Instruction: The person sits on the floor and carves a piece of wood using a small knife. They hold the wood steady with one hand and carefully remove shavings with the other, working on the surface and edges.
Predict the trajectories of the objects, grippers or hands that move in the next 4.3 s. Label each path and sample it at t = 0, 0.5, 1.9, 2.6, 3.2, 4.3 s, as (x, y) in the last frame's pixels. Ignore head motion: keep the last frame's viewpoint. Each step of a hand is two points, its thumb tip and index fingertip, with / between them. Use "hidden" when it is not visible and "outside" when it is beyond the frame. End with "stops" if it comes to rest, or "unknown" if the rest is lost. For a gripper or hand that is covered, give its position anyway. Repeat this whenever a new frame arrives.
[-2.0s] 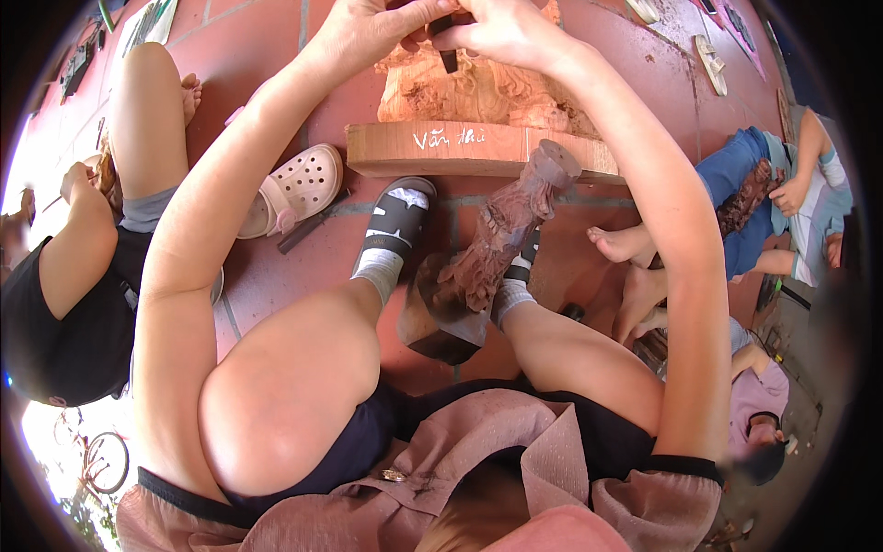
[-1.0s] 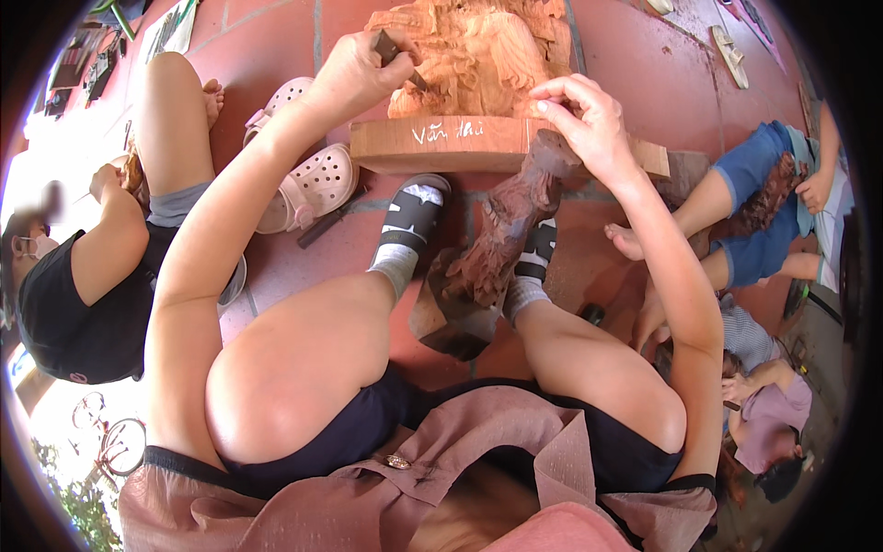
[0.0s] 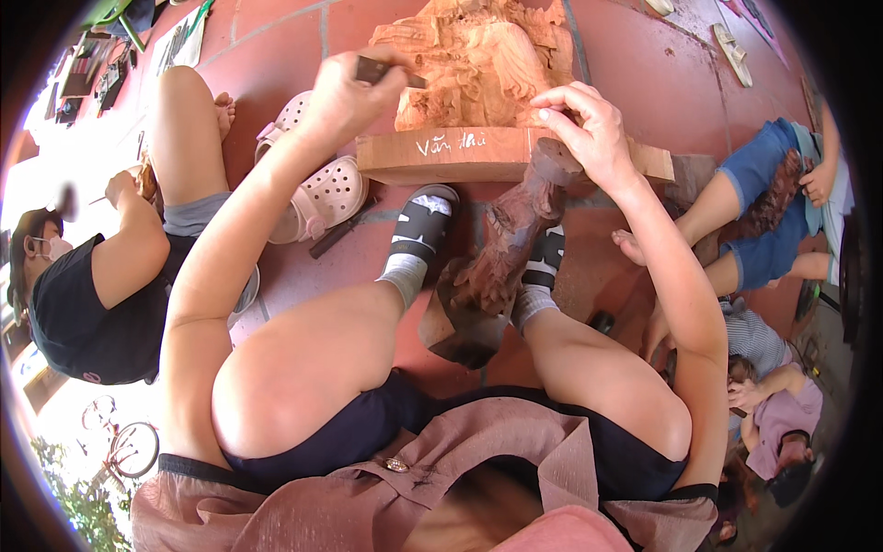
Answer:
small flat metal carving knife: (386, 73) (349, 65) (387, 87) (369, 78) (374, 64) (472, 56)
left hand: (402, 78)/(410, 74) (372, 63)/(377, 64) (385, 81)/(388, 81) (379, 74)/(380, 73) (386, 62)/(386, 57) (484, 40)/(481, 26)
right hand: (544, 113)/(541, 105) (544, 113)/(542, 105) (548, 108)/(545, 100) (549, 111)/(545, 102) (550, 93)/(542, 84) (466, 80)/(475, 80)

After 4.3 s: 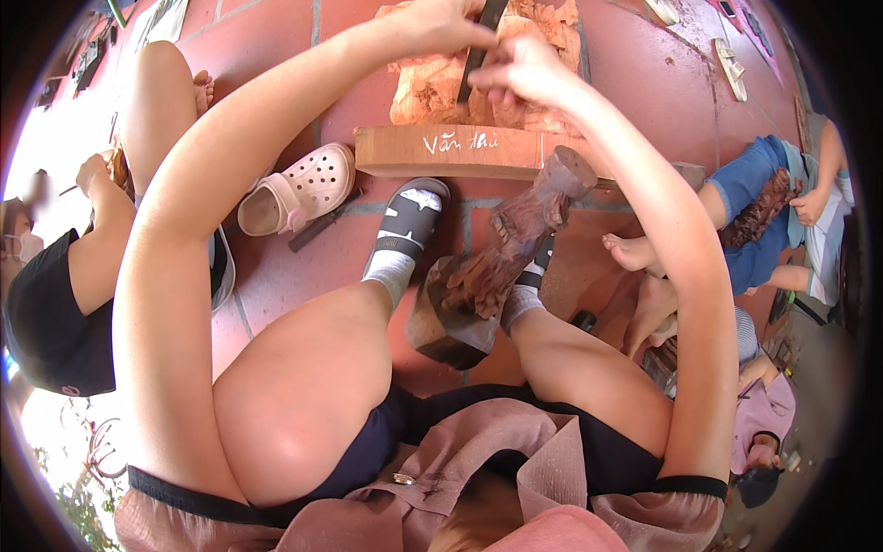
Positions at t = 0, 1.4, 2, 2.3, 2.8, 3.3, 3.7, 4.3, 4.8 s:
small flat metal carving knife: (479, 48) outside (487, 8) outside (445, 22) (412, 53) (393, 42) (394, 92) (387, 79)
left hand: (496, 33)/(492, 17) (448, 89)/(443, 77) (374, 30)/(373, 36) (360, 32)/(359, 37) (429, 9)/(425, 29) (427, 43)/(421, 46) (404, 25)/(415, 36) (406, 85)/(418, 82) (407, 89)/(419, 80)
right hand: (469, 73)/(477, 73) outside (450, 47)/(469, 45) (445, 28)/(465, 33) (425, 44)/(440, 38) (546, 109)/(544, 102) (539, 123)/(536, 120) stops

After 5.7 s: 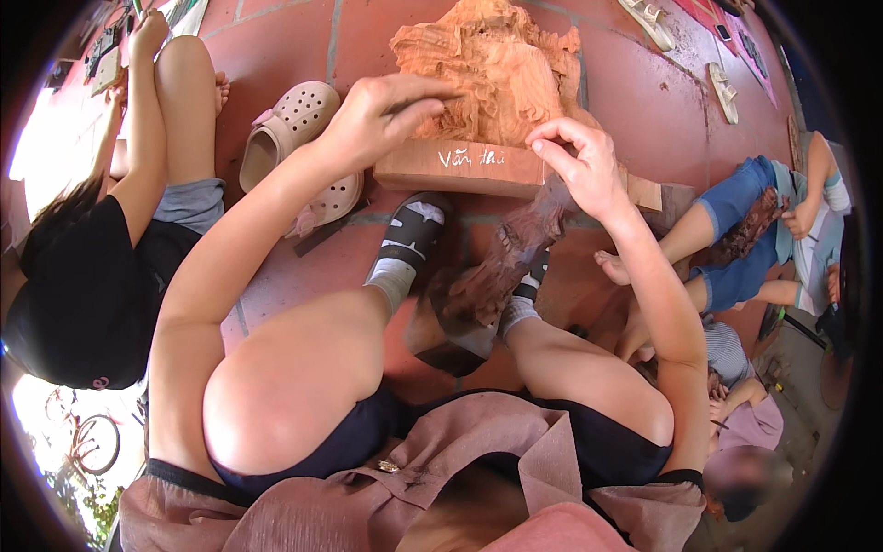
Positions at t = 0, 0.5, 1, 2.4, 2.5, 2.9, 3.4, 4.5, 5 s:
small flat metal carving knife: (407, 105) (427, 128) (425, 130) (388, 24) (416, 33) (421, 35) (402, 22) (425, 18) (376, 2)
left hand: (436, 113)/(450, 94) (436, 132)/(446, 116) (434, 126)/(447, 114) (415, 39)/(406, 35) (428, 46)/(420, 41) (427, 43)/(423, 39) (421, 37)/(416, 36) (441, 36)/(434, 30) (398, 30)/(387, 24)

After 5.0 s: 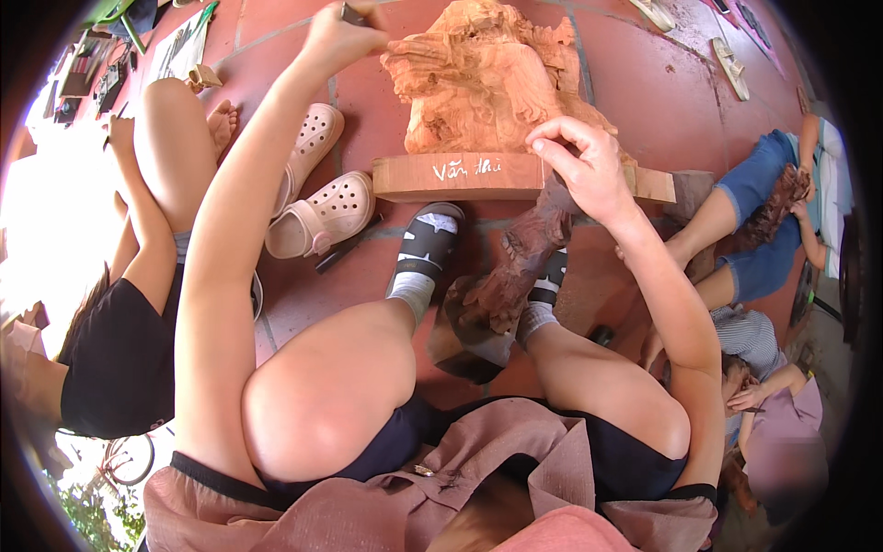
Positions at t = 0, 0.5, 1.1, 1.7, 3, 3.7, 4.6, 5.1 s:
small flat metal carving knife: (360, 21) (496, 26) (583, 47) (634, 76) (601, 116) (647, 119) (498, 29) (490, 50)
left hand: (386, 45)/(374, 41) (513, 29)/(501, 21) (567, 30)/(557, 20) (493, 83)/(497, 70) (493, 195)/(510, 145) (493, 286)/(503, 279) (492, 239)/(515, 235) (489, 241)/(515, 235)
right hand: (536, 143)/(535, 142) (565, 45)/(552, 21) (565, 60)/(560, 54) (604, 90)/(600, 82) (587, 107)/(587, 105) (630, 109)/(630, 102) (482, 27)/(479, 23) (476, 50)/(470, 43)

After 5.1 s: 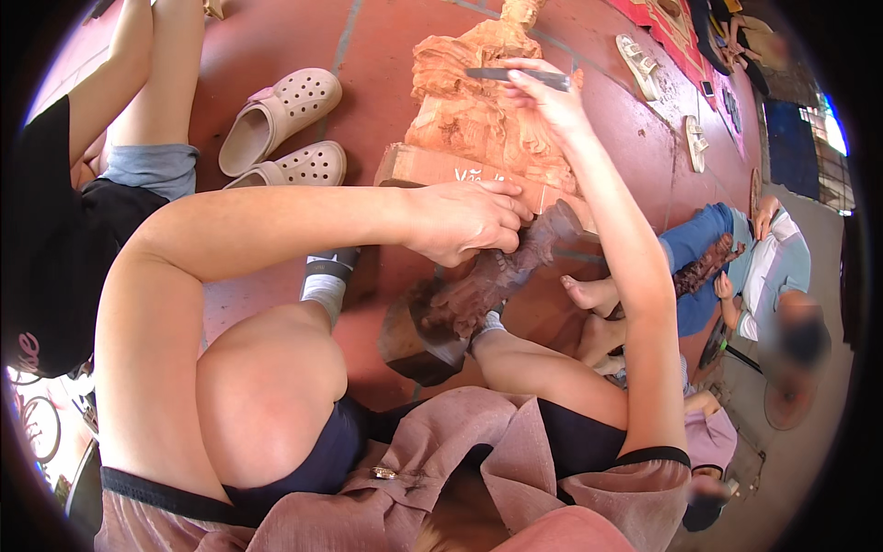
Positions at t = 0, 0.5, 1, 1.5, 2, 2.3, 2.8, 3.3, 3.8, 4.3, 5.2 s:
small flat metal carving knife: (517, 77) (499, 59) (467, 42) (455, 27) (450, 40) (444, 48) (435, 63) (388, 37) (395, 28) (443, 45) (428, 45)
left hand: (475, 250)/(501, 249) (490, 203)/(506, 200) (466, 34)/(461, 30) (452, 37)/(443, 25) (451, 44)/(439, 32) (436, 21)/(434, 7) (441, 63)/(438, 59) (406, 47)/(402, 46) (410, 44)/(406, 41) (444, 66)/(442, 61) (451, 69)/(448, 67)
right hand: (508, 73)/(501, 64) (492, 56)/(485, 47) (454, 57)/(477, 49) (448, 48)/(459, 43) (460, 62)/(453, 51) (473, 72)/(468, 53) (513, 185)/(509, 176) stops

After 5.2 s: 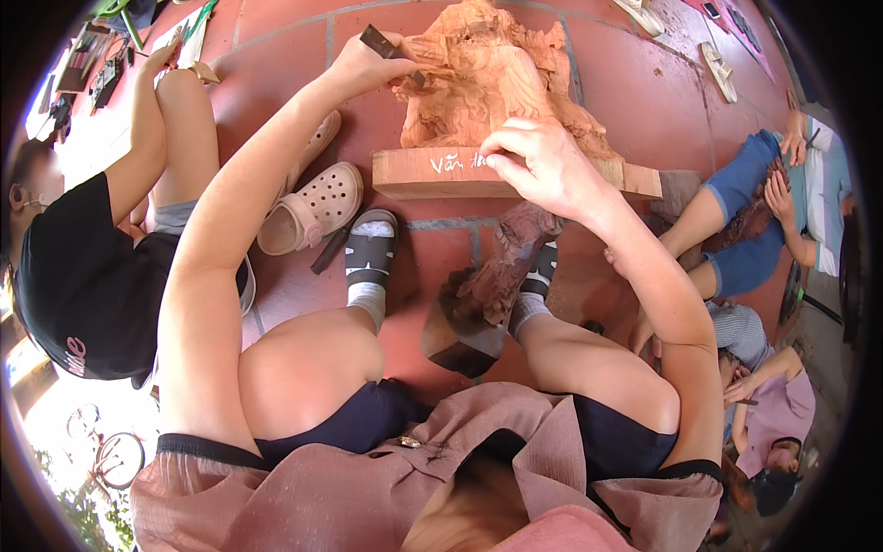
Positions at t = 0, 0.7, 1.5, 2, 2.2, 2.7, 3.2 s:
small flat metal carving knife: (390, 54) (402, 53) (397, 57) (371, 19) (386, 26) (386, 54) (389, 40)
left hand: (420, 68)/(418, 67) (422, 69)/(417, 70) (423, 65)/(418, 63) (397, 27)/(392, 22) (407, 23)/(403, 20) (394, 52)/(395, 46) (409, 45)/(407, 41)

